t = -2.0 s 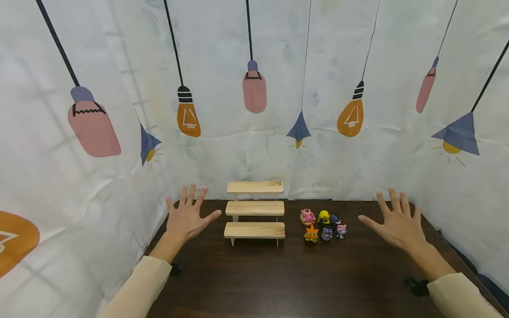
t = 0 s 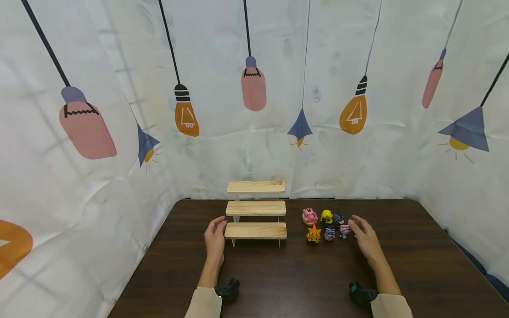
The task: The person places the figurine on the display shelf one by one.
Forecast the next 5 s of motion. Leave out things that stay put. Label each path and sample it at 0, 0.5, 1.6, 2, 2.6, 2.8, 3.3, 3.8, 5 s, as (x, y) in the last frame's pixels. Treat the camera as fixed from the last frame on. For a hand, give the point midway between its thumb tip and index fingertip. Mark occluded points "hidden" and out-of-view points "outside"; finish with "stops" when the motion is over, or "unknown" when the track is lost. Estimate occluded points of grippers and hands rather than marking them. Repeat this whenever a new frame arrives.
small pink and white figurine: (344, 231) (344, 231) (344, 230) (344, 230) (345, 229) (346, 227) (345, 223) (346, 217) (320, 217)
right hand: (346, 220) (341, 225) (337, 231) (337, 232) (339, 228) (339, 227) (339, 222) (340, 216) (312, 215)

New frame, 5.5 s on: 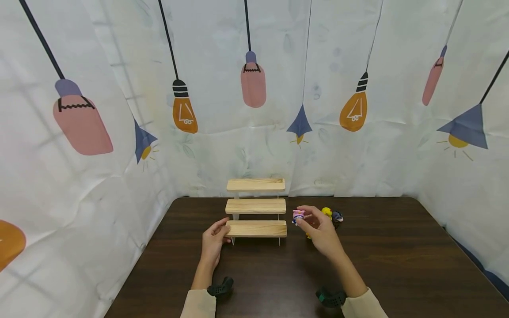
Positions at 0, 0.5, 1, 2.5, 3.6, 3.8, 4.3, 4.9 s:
small pink and white figurine: (298, 216) (274, 209) (256, 202) (240, 201) stops
right hand: (290, 216) (265, 208) (245, 199) (234, 200) (318, 213) (331, 212) (328, 223) (323, 230)

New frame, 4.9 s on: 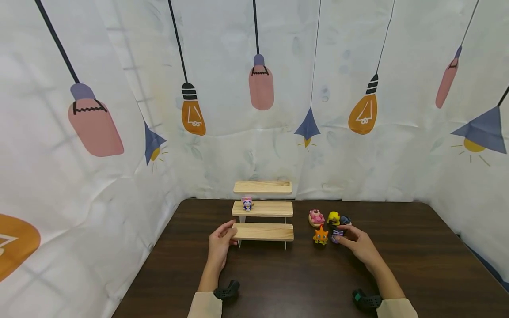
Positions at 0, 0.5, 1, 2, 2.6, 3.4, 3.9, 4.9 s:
purple figurine with black ears: (337, 234) (338, 234) (341, 229) (332, 221) (306, 220) (271, 204) (264, 202) (264, 202)
right hand: (330, 234) (331, 234) (334, 229) (325, 220) (297, 220) (262, 203) (255, 201) (257, 202)

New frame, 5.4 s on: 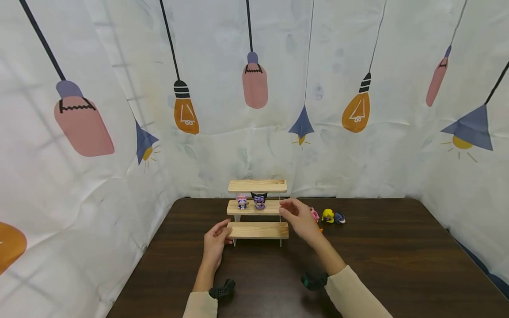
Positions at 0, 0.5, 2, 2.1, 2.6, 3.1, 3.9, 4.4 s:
right hand: (272, 208) (312, 214) (310, 234) (310, 234) (308, 235) (308, 235) (311, 227) (310, 224)

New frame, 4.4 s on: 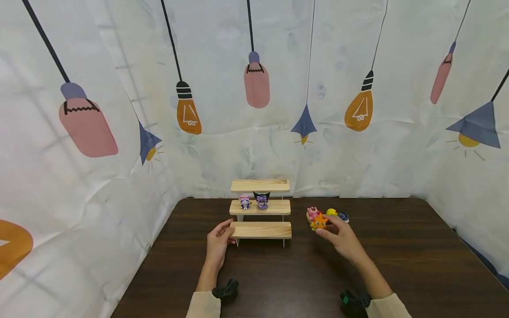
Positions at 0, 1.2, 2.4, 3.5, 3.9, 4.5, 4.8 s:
orange spiky figurine: (319, 223) (289, 209) (284, 201) stops
right hand: (313, 224) (280, 213) (275, 202) (304, 215) (320, 219) (340, 219) (346, 218)

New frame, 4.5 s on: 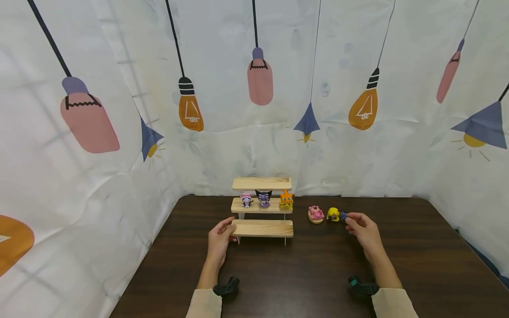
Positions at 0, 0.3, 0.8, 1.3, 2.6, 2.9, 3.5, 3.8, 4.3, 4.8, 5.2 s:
small dark blue figurine: (344, 216) (344, 216) (344, 216) (344, 217) (344, 218) (343, 219) (344, 220) (347, 220) (344, 219) (331, 219) (311, 224)
right hand: (342, 218) (348, 218) (344, 218) (341, 216) (338, 220) (338, 222) (339, 220) (340, 218) (336, 218) (322, 221) (302, 226)

